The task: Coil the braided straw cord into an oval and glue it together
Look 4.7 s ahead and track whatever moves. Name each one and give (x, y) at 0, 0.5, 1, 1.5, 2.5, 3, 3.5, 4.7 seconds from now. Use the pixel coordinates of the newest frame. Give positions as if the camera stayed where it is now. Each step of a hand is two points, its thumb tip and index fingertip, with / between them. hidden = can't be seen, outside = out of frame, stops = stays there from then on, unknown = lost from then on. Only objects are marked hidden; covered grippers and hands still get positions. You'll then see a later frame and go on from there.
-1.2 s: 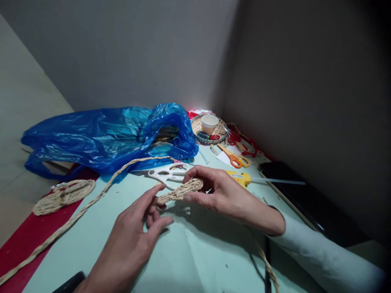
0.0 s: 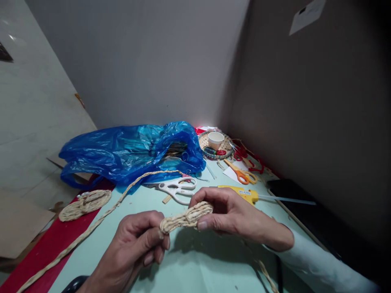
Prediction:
small coiled straw cord oval: (186, 217) (194, 197) (191, 198) (187, 206) (183, 255) (189, 254) (188, 259) (187, 268)
left hand: (170, 227)/(166, 245) (148, 202)/(148, 213) (150, 199)/(151, 204) (152, 196)/(149, 207) (188, 229)/(194, 220) (187, 240)/(205, 250) (186, 240)/(197, 259) (195, 237)/(200, 261)
right hand: (194, 228)/(192, 215) (197, 203)/(201, 197) (195, 203)/(197, 198) (187, 219)/(195, 205) (183, 226)/(174, 220) (187, 235)/(179, 234) (187, 236)/(174, 232) (194, 214)/(205, 231)

